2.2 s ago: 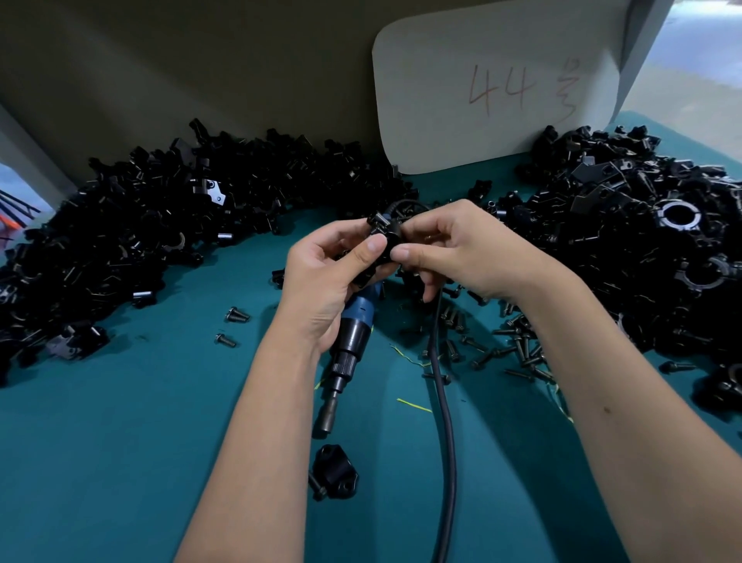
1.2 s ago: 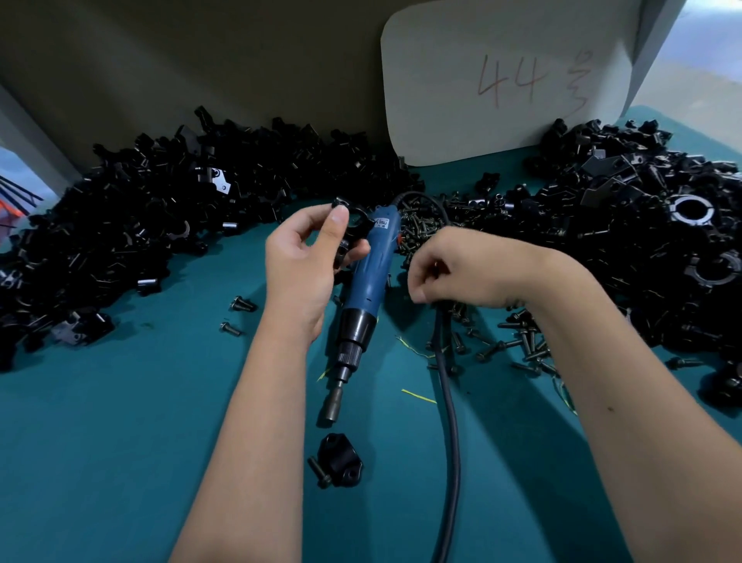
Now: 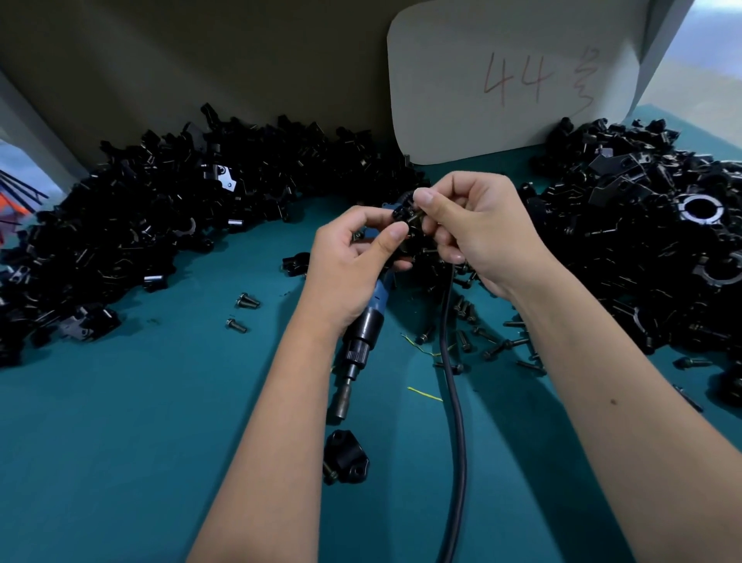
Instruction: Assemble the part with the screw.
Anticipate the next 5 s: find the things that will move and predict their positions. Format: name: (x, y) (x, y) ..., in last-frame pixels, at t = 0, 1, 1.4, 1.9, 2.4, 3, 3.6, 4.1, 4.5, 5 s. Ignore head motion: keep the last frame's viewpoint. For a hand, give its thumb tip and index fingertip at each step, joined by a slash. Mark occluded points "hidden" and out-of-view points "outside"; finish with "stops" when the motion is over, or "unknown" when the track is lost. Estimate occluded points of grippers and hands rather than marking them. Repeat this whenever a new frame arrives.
black ring clamp: (405, 230) (407, 242) (385, 231) (370, 223) (357, 233) (360, 221) (358, 223) (361, 223) (371, 221) (367, 223)
metal screw: (415, 211) (413, 205) (386, 192) (356, 200) (347, 212) (347, 199) (345, 201) (350, 200) (357, 203) (358, 208)
metal screw: hidden hidden hidden hidden (375, 219) (382, 206) (379, 207) (375, 206) (377, 200) hidden
left hand: (401, 227)/(399, 222) (412, 216)/(420, 224) (383, 202)/(398, 215) (384, 226)/(372, 216) (374, 238)/(362, 223) (371, 226)/(366, 217) (371, 229)/(363, 217) (379, 233)/(358, 219) (369, 222)/(360, 213) (373, 234)/(360, 218)
right hand: (418, 195)/(426, 213) (496, 355)/(498, 338) (468, 311)/(479, 309) (418, 185)/(414, 178) (375, 216)/(379, 216) (388, 189)/(369, 196) (381, 196)/(368, 204) (371, 201)/(380, 212) (384, 192)/(379, 191) (368, 197)/(377, 217)

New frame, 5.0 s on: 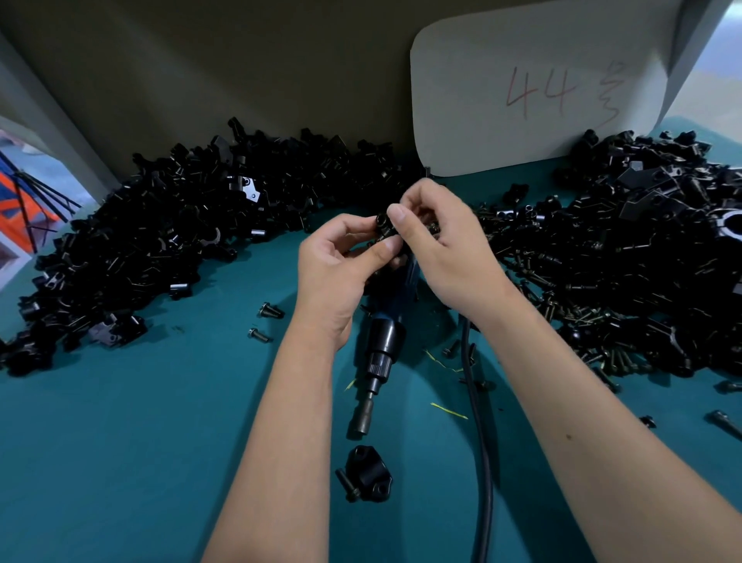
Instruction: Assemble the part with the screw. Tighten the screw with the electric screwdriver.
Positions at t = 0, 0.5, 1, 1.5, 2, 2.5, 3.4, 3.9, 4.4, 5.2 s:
blue electric screwdriver: (388, 312) (388, 312) (388, 312) (388, 312) (386, 310) (455, 229) (520, 211) (532, 200) (535, 194) (535, 192)
black ring clamp: (392, 236) (393, 245) (391, 244) (385, 242) (341, 253) (344, 263) (364, 303) (376, 315) stops
metal screw: (383, 221) (388, 232) (387, 231) (381, 226) (331, 224) hidden hidden hidden hidden hidden
metal screw: hidden hidden hidden hidden (361, 226) (350, 235) (381, 295) (392, 309) stops
left hand: (397, 246)/(385, 230) (404, 256)/(394, 236) (405, 255)/(392, 236) (395, 252)/(384, 233) (336, 235)/(340, 239) (330, 226)/(345, 245) (373, 281)/(361, 297) (386, 298)/(374, 305) stops
right hand: (394, 210)/(402, 230) (405, 209)/(430, 261) (406, 212)/(419, 252) (400, 221)/(411, 251) (362, 269)/(422, 242) (443, 193)/(445, 210) (531, 140)/(523, 167) (545, 132)/(527, 157) (544, 141)/(531, 155) (544, 144)/(524, 155)

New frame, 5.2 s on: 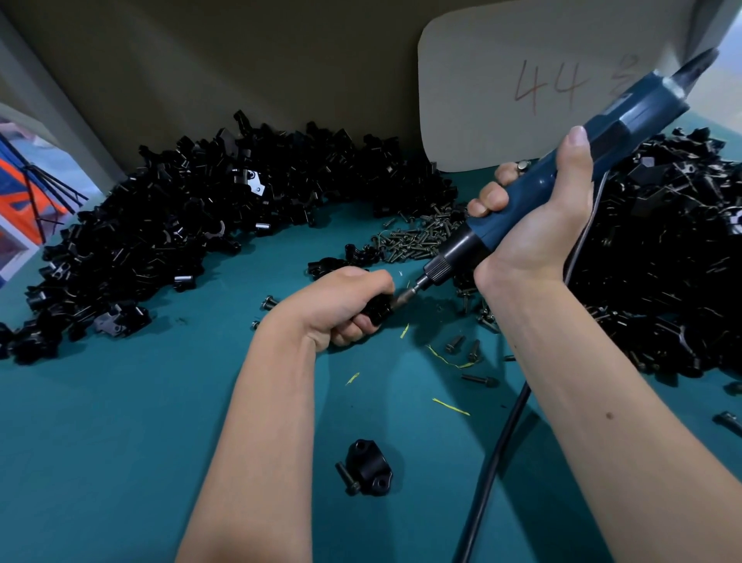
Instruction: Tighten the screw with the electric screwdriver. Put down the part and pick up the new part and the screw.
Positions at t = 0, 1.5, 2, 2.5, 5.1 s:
blue electric screwdriver: (543, 186) hidden hidden (570, 200) (527, 174)
black ring clamp: (377, 308) (375, 278) (387, 285) (393, 280) (293, 267)
metal screw: hidden (370, 262) (380, 272) (390, 282) hidden
metal screw: (393, 304) (392, 289) hidden hidden hidden
left hand: (389, 291)/(377, 298) (398, 270)/(375, 287) (440, 293)/(392, 292) (410, 287)/(395, 302) (297, 236)/(307, 249)

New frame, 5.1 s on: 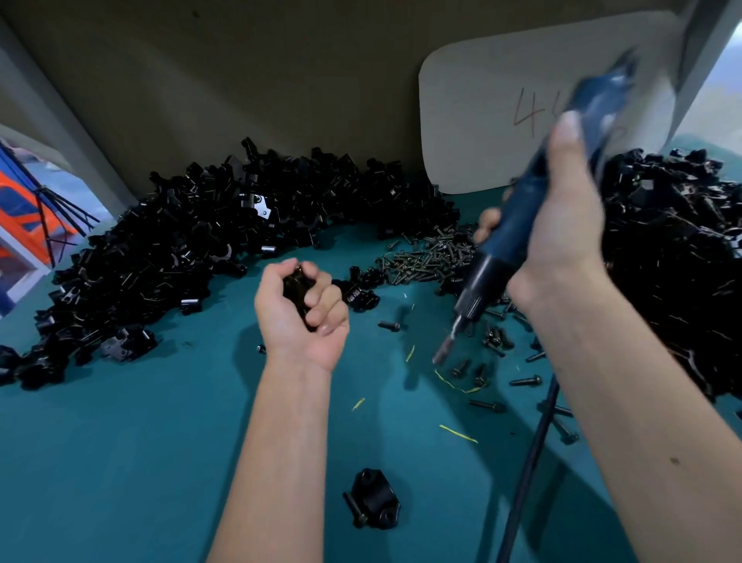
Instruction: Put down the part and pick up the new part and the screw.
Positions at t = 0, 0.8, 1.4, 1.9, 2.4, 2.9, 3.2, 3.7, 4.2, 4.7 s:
blue electric screwdriver: (529, 203) (397, 323) (413, 328) stops
black ring clamp: (299, 291) (328, 284) (372, 259) hidden hidden hidden hidden hidden hidden hidden
left hand: (302, 261)/(313, 274) (319, 243)/(352, 264) (346, 225)/(380, 248) (562, 161)/(559, 186) (701, 139)/(688, 179) (644, 149)/(617, 174) (636, 156)/(612, 183) (552, 123)/(541, 153) (333, 252)/(325, 239) (327, 243)/(323, 230)
right hand: (559, 114)/(517, 165) (405, 264)/(402, 277) (446, 238)/(446, 217) (591, 203)/(571, 183) (734, 177)/(722, 177) (676, 180)/(674, 179) (674, 178)/(664, 171) (592, 108)/(583, 108) (343, 211)/(361, 228) (329, 304)/(331, 291)

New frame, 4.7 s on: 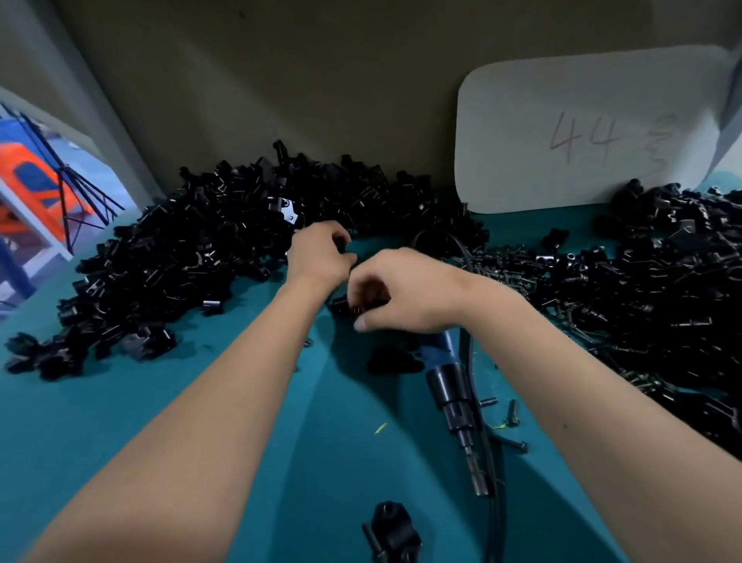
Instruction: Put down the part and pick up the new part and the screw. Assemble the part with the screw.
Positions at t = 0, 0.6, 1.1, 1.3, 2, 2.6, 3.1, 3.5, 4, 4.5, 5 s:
black clamp half: hidden (400, 274) (393, 276) (370, 281) (417, 280) (396, 290) (392, 288) (395, 288) (425, 286) (442, 295) (456, 293)
black clamp cap: hidden (460, 261) (456, 264) (452, 260) (436, 268) (411, 268) (411, 269) (421, 271) (445, 276) (461, 288) (471, 289)
metal screw: hidden hidden hidden hidden hidden hidden hidden hidden hidden (527, 304) (473, 282)
left hand: (352, 255)/(349, 241) (396, 287)/(395, 261) (396, 273)/(394, 259) (383, 272)/(376, 266) (434, 286)/(427, 257) (401, 284)/(406, 269) (394, 275)/(406, 265) (402, 276)/(407, 266) (425, 276)/(427, 268) (449, 285)/(447, 274) (468, 295)/(461, 278)
right hand: (355, 323)/(357, 309) (459, 280)/(451, 239) (441, 300)/(443, 240) (450, 285)/(447, 233) (444, 288)/(441, 259) (416, 288)/(416, 257) (414, 288)/(419, 257) (417, 290)/(424, 258) (543, 336)/(529, 318) (528, 300)/(536, 302) (477, 262)/(478, 284)

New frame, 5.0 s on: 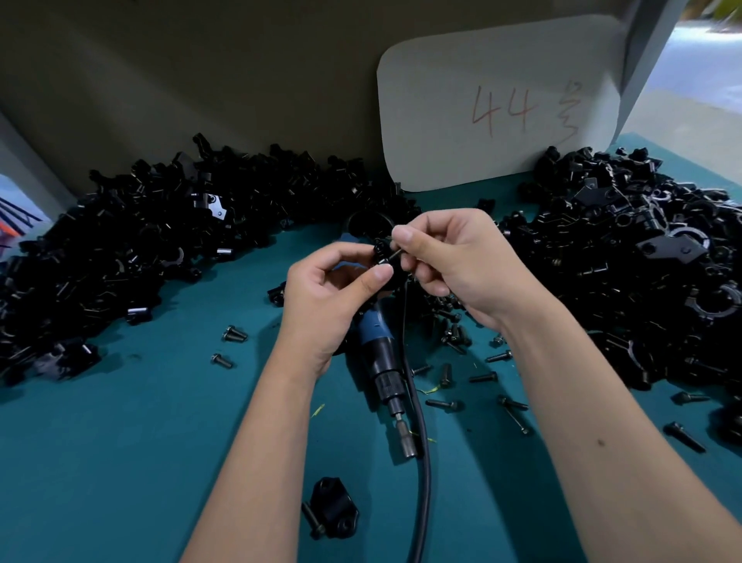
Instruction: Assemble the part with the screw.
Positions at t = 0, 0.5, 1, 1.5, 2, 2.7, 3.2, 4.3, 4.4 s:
black clamp half: (378, 267) (386, 265) (334, 270) (327, 279) (347, 270) (345, 284) (348, 283) (346, 261) (346, 261)
black clamp cap: (392, 261) (402, 266) (348, 255) (344, 258) (367, 262) (363, 270) (364, 273) (367, 249) (368, 253)
metal screw: (393, 254) (392, 249) (323, 234) (314, 240) (339, 244) hidden hidden (340, 232) (341, 231)
metal screw: hidden hidden hidden (430, 273) (379, 248) (361, 248) hidden (369, 234) (365, 236)
left hand: (389, 267)/(381, 251) (391, 269)/(384, 253) (327, 250)/(326, 255) (330, 243)/(343, 242) (360, 244)/(367, 238) (352, 248)/(377, 254) (348, 250)/(382, 243) (369, 255)/(370, 228) (369, 254)/(371, 227)
right hand: (394, 234)/(398, 255) (389, 229)/(412, 255) (435, 320)/(456, 312) (433, 267)/(437, 266) (380, 240)/(380, 240) (369, 257)/(367, 255) (351, 249)/(371, 254) (375, 226)/(355, 228) (363, 232)/(357, 236)

